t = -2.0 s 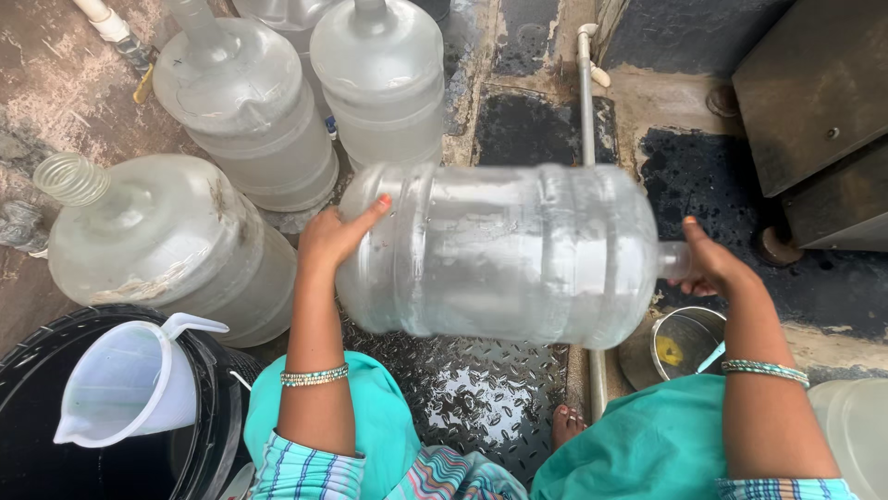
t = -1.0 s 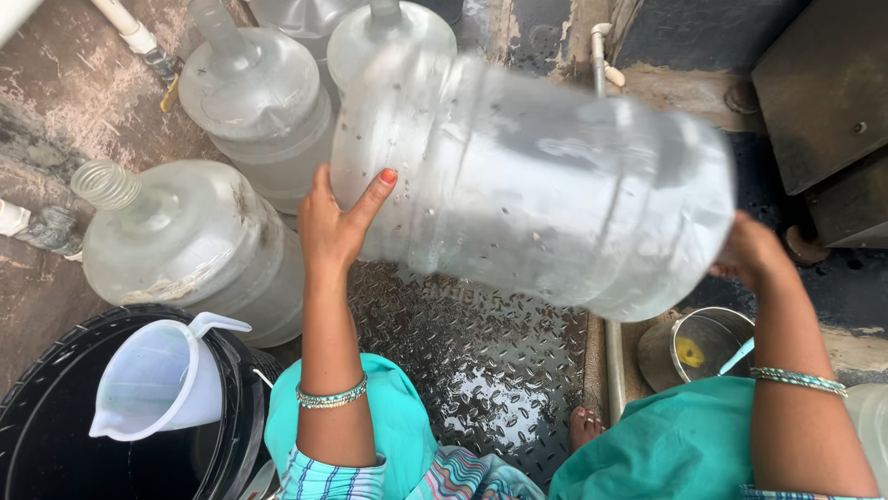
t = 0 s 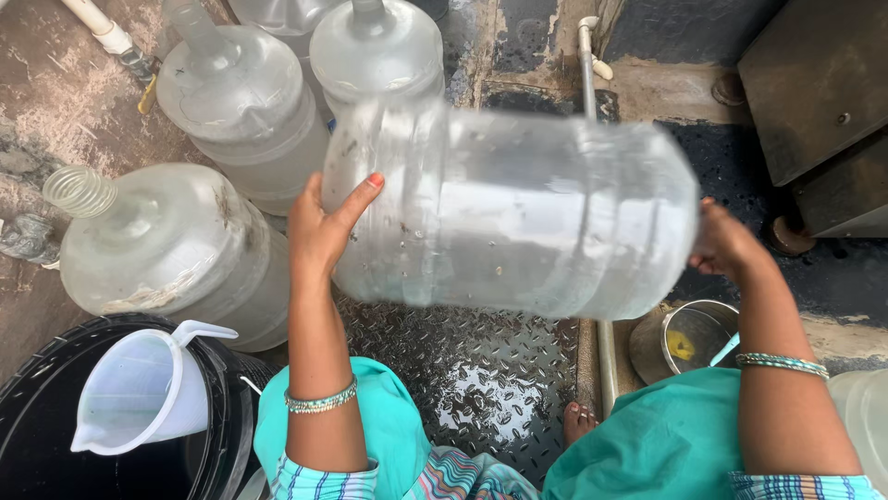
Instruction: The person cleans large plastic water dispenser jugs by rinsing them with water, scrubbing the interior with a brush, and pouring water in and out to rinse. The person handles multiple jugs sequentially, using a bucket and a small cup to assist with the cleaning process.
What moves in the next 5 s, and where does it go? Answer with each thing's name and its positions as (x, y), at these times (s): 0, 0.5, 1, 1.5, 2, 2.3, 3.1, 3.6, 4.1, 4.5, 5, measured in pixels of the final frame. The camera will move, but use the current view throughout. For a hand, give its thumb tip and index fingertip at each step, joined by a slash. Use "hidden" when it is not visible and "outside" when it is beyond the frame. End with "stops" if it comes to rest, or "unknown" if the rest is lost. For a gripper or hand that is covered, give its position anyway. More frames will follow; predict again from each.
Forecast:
large clear plastic water jug: (511, 212) (534, 121) (474, 217) (552, 132) (523, 247) (558, 127) (530, 200) (560, 172) (529, 130) (541, 134) (523, 149)
left hand: (377, 185)/(331, 171) (285, 249)/(225, 149) (351, 176)/(294, 174) (274, 291)/(244, 173) (394, 204)/(363, 187) (257, 231)/(242, 146) (342, 188)/(308, 172) (367, 183)/(338, 148) (318, 204)/(285, 135) (372, 209)/(297, 122) (328, 212)/(296, 150)
right hand: (707, 206)/(678, 237) (812, 167)/(792, 168) (663, 203)/(637, 233) outside/(875, 170) (708, 211)/(687, 242) (860, 189)/(811, 183) (810, 187)/(781, 200) outside/(824, 181) (840, 177)/(819, 166) (830, 177)/(794, 174) (812, 179)/(770, 178)

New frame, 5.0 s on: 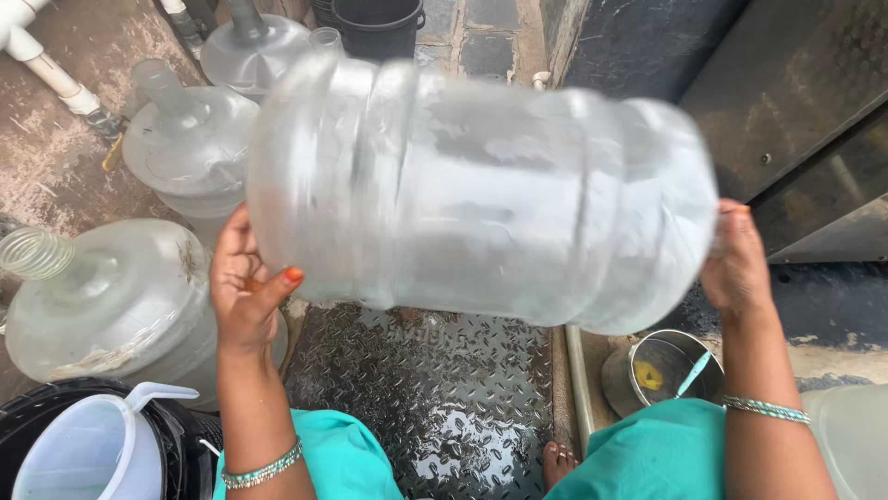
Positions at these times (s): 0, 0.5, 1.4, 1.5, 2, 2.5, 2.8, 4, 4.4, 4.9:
large clear plastic water jug: (486, 194) (505, 218) (520, 175) (488, 214) (540, 170) (495, 271) (504, 208) (506, 164) (497, 258) (526, 177)
left hand: (298, 265)/(268, 204) (364, 237)/(316, 209) (339, 284)/(265, 205) (347, 230)/(297, 209) (265, 312)/(252, 220) (377, 232)/(327, 232) (328, 268)/(304, 211) (262, 294)/(225, 197) (360, 224)/(312, 227) (252, 296)/(246, 216)
right hand: (748, 212)/(713, 211) (723, 217)/(680, 236) (748, 199)/(728, 193) (687, 215)/(663, 221) (856, 209)/(799, 197) (673, 237)/(657, 265) (738, 204)/(712, 213) (803, 195)/(762, 185) (685, 221)/(664, 248) (833, 222)/(782, 214)

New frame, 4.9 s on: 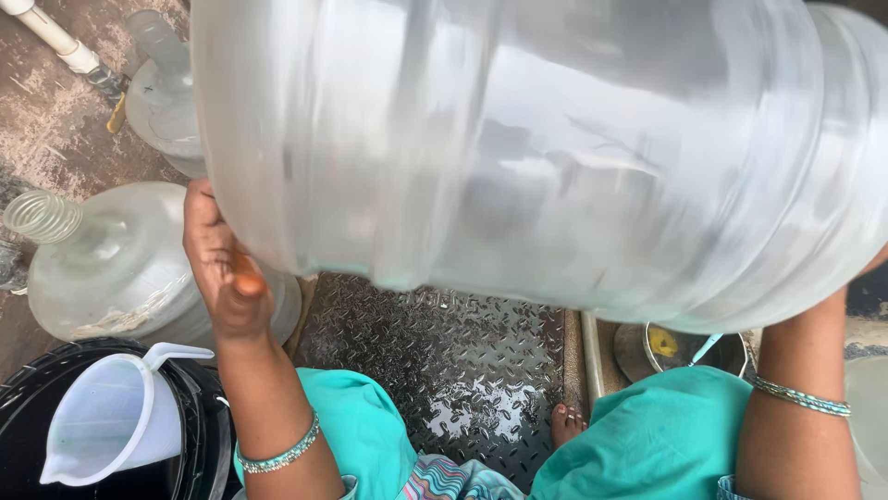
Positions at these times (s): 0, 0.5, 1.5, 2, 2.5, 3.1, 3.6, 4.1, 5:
large clear plastic water jug: (541, 146) (493, 257) (497, 241) (548, 133) (504, 272) (539, 144) (510, 164) (518, 168) (515, 141)
left hand: (249, 278)/(241, 192) (371, 215)/(344, 217) (387, 185)/(353, 188) (333, 243)/(276, 149) (389, 217)/(364, 231) (354, 239)/(302, 134) (324, 216)/(299, 153) (358, 219)/(318, 160) (336, 225)/(280, 161)
right hand: (882, 192)/(823, 183) (680, 220)/(671, 262) (671, 201)/(661, 239) (818, 167)/(788, 138) (678, 217)/(666, 258) (784, 165)/(760, 149) (762, 159)/(735, 162) (746, 184)/(720, 181) (781, 162)/(748, 151)

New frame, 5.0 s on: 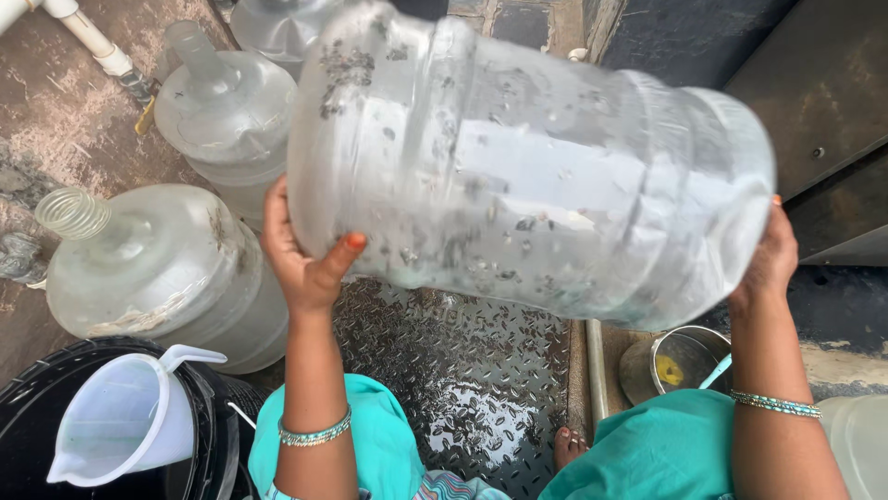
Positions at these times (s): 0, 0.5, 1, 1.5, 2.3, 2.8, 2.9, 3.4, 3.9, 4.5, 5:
large clear plastic water jug: (527, 169) (521, 209) (610, 201) (689, 207) (791, 171) (880, 243) (863, 255) (777, 226) (793, 206) (863, 198) (778, 158)
left hand: (358, 238)/(307, 176) (361, 225)/(329, 171) (687, 285)/(602, 126) (852, 238)/outside (722, 329)/(715, 302) (772, 342)/(769, 334) (763, 339)/(760, 330) (725, 316)/(721, 304) (668, 331)/(661, 316) (723, 328)/(712, 303) (736, 321)/(719, 294)
right hand: (776, 201)/(744, 189) (743, 215)/(720, 215) (640, 227)/(629, 219) (610, 234)/(606, 217) (699, 314)/(686, 293) (701, 344)/(697, 347) (704, 349)/(707, 353) (680, 354)/(686, 348) (705, 352)/(687, 323) (722, 308)/(704, 283) (719, 308)/(704, 289)

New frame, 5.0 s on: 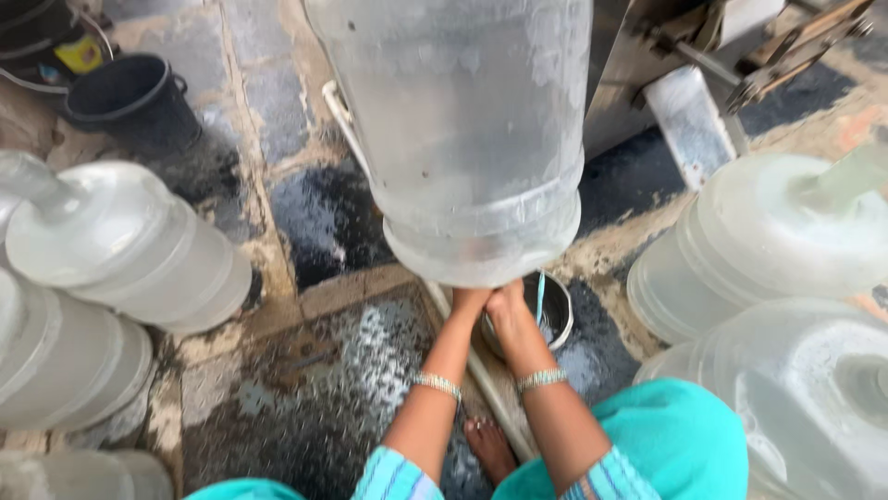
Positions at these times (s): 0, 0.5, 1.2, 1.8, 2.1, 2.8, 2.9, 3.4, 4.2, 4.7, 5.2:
large clear plastic water jug: (465, 118) (468, 140) (468, 173) (524, 101) (515, 91) (597, 112) (587, 124) (411, 165) (300, 274) (297, 303) (300, 364)
left hand: (502, 250)/(486, 236) (533, 257)/(521, 237) (509, 268)/(493, 245) (522, 290)/(499, 257) (510, 276)/(486, 252) (536, 259)/(520, 237) (535, 255)/(520, 234) (515, 238)/(508, 226) (246, 236)/(294, 205) (253, 265)/(333, 243) (247, 351)/(278, 389)
right hand: (505, 243)/(491, 234) (535, 271)/(521, 258) (523, 296)/(533, 288) (517, 266)/(495, 245) (503, 248)/(484, 237) (524, 235)/(508, 227) (524, 238)/(508, 230) (521, 243)/(508, 240) (477, 286)/(490, 267) (474, 277)/(493, 274) (268, 340)/(259, 282)

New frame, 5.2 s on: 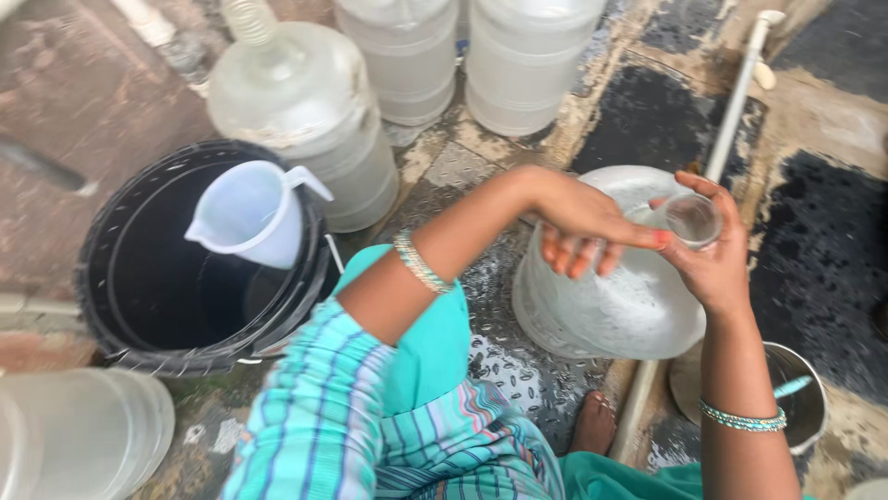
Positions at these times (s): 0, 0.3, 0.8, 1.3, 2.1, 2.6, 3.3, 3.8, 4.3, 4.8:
large clear plastic water jug: (613, 267) (605, 264) (621, 264) (629, 271) (622, 250) (612, 264) (607, 257) (604, 260) (599, 255) (620, 249)
white plastic measuring cup: (253, 214) (253, 242) (208, 226) (216, 280) (269, 76) (585, 120) (580, 141) (589, 144) (601, 146) (505, 143)
left hand: (661, 236)/(591, 270) (281, 223)/(260, 205) (175, 258)/(163, 239) (259, 291)/(251, 265) (235, 102)/(209, 52) (593, 125)/(584, 87) (639, 146)/(650, 101) (658, 159)/(662, 108) (677, 161)/(684, 97) (517, 142)/(500, 133)
right hand: (645, 234)/(678, 178) (667, 199)/(710, 183) (661, 224)/(679, 236) (671, 239)/(684, 255) (667, 193)/(700, 168) (636, 197)/(685, 156) (623, 194)/(660, 161) (613, 200)/(660, 162) (609, 197)/(653, 169) (658, 202)/(702, 176)

